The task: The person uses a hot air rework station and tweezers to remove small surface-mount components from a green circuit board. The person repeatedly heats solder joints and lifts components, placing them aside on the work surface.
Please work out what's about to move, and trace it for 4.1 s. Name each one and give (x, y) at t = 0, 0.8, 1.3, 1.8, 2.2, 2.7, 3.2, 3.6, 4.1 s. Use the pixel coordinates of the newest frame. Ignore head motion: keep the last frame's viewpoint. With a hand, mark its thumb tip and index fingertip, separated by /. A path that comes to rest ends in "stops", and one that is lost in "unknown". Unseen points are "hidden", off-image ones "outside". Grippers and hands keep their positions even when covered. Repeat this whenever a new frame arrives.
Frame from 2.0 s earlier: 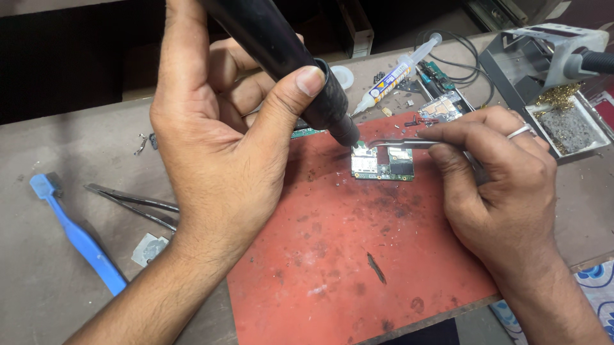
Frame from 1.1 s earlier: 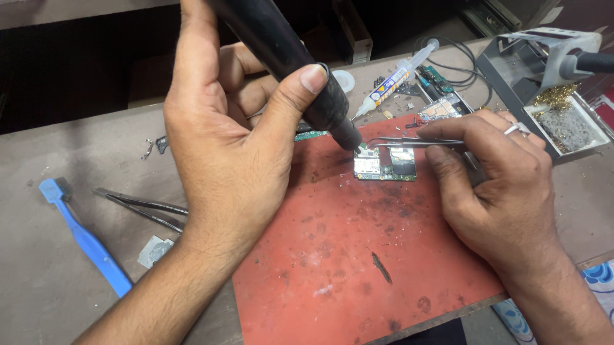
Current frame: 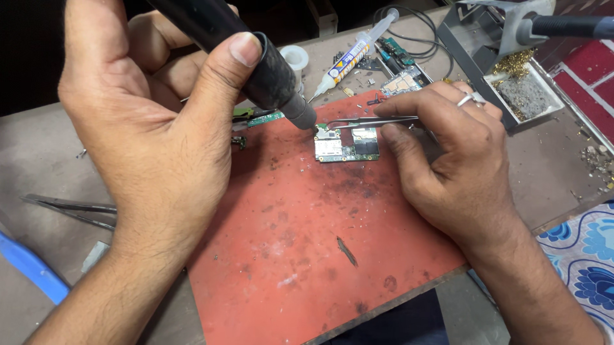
left hand: (245, 34)/outside (239, 34)/outside (238, 28)/outside (247, 48)/outside (250, 39)/outside (247, 43)/outside (252, 37)/outside stops
right hand: (392, 134)/(391, 119) (387, 124)/(386, 114) stops

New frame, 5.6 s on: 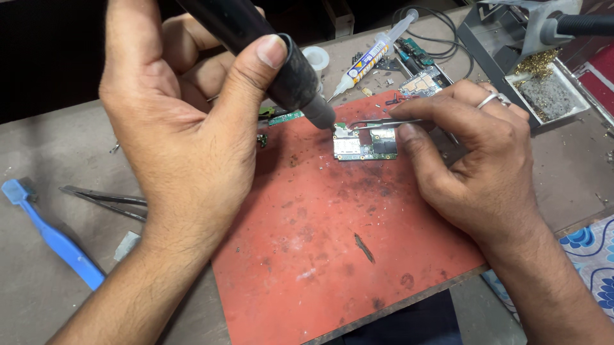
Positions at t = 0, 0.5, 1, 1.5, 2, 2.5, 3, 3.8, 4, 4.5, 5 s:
curved silver tweezers: (391, 123) (390, 123) (386, 124) (387, 124) (383, 125) (394, 116) (429, 90) (453, 81) (467, 99) (478, 101) (462, 106)
right hand: (409, 128)/(401, 115) (405, 129)/(400, 115) (405, 130)/(398, 116) (408, 130)/(399, 117) (412, 130)/(397, 117) (423, 116)/(402, 103) (441, 94)/(441, 93) (458, 101)/(472, 79) (453, 95)/(476, 84) (465, 118)/(475, 100) (439, 105)/(458, 106)

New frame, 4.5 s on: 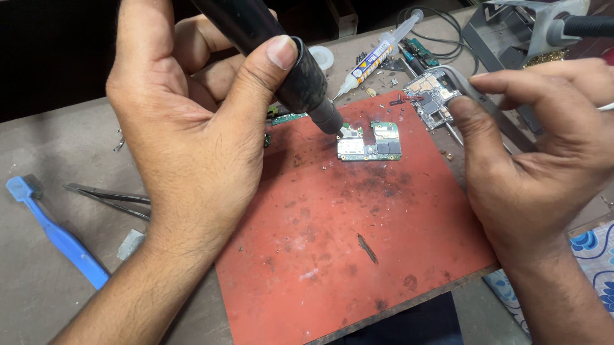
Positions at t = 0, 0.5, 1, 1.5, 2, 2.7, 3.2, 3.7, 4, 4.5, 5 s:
black hot air gun: (266, 36) (266, 37) (265, 38) (266, 39) (269, 41) (267, 43) (269, 42) (270, 43) (271, 45) stops
curved silver tweezers: (485, 103) (469, 108) (480, 98) (461, 103) (452, 104) (504, 78) (455, 85) (464, 86) (459, 84) (459, 94) (462, 97)
left hand: (279, 39)/outside (280, 42)/outside (277, 44)/outside (278, 43)/outside (282, 43)/outside (280, 46)/outside (284, 46)/outside (284, 44)/outside (286, 48)/outside (286, 48)/outside (293, 41)/outside
right hand: (471, 120)/(482, 102) (445, 107)/(464, 108) (459, 105)/(476, 96) (449, 115)/(470, 130) (444, 117)/(474, 153) (480, 87)/(494, 116) (468, 104)/(458, 95) (453, 101)/(466, 69) (459, 98)/(454, 77) (463, 103)/(467, 85) (475, 93)/(466, 84)

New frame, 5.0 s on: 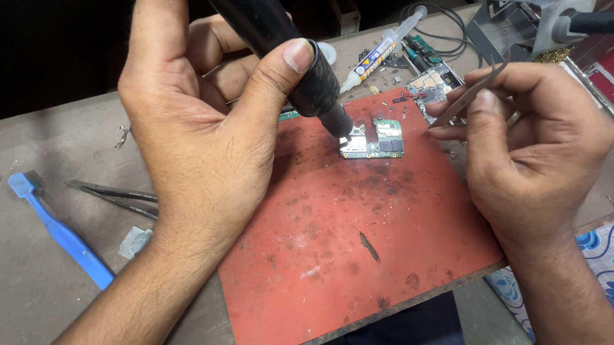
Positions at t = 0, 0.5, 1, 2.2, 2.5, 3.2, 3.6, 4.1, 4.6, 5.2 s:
black hot air gun: (280, 39) (275, 32) (277, 35) (290, 48) (291, 48) (295, 50) stops
curved silver tweezers: (470, 94) (472, 90) (458, 89) (519, 96) (537, 91) (545, 86) (529, 82) (528, 87) (521, 91) (500, 68)
left hand: (299, 35)/outside (285, 42)/outside (292, 40)/outside (306, 50)/outside (306, 56)/outside (310, 49)/outside stops
right hand: (483, 90)/(474, 81) (474, 95)/(483, 86) (453, 95)/(443, 97) (539, 89)/(527, 126) (562, 88)/(539, 124) (567, 82)/(540, 120) (532, 83)/(521, 82) (507, 94)/(518, 59) (492, 121)/(489, 89) (504, 74)/(515, 24)

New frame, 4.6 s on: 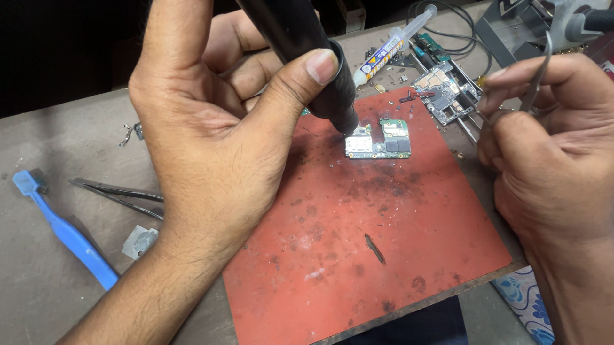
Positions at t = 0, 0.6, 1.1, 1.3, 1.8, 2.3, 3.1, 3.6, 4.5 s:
black hot air gun: (304, 49) (303, 49) (293, 40) (293, 40) (291, 39) (292, 38) (297, 44) (299, 43) (299, 38)
curved silver tweezers: (531, 91) (511, 67) (420, 114) (428, 107) (401, 124) (399, 125) (387, 127) stops
left hand: (319, 53)/outside (321, 51)/outside (306, 43)/outside (306, 40)/outside (310, 42)/outside (308, 43)/outside (313, 46)/outside (313, 49)/outside (311, 43)/outside
right hand: (500, 121)/(499, 88) (515, 73)/(527, 22) (447, 115)/(432, 104) (447, 106)/(428, 94) (444, 127)/(412, 111) (432, 128)/(411, 115) (424, 128)/(407, 115) stops

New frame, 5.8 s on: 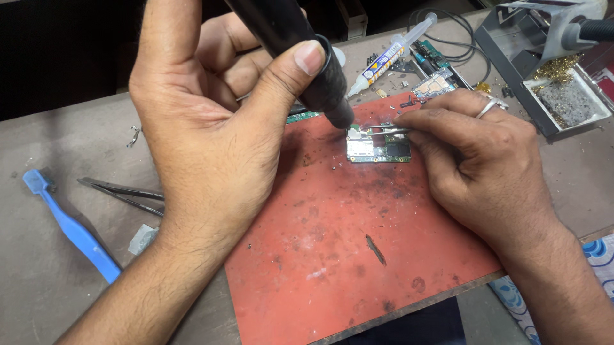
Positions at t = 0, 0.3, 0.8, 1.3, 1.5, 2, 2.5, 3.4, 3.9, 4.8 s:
black hot air gun: (291, 41) (291, 43) (290, 42) (279, 34) (278, 33) (313, 73) (319, 78) stops
left hand: (307, 43)/outside (307, 42)/outside (303, 45)/outside (297, 34)/outside (297, 33)/outside (297, 57)/(254, 15) (304, 40)/(260, 25) (297, 37)/(253, 13) (285, 52)/(248, 19) (302, 38)/outside

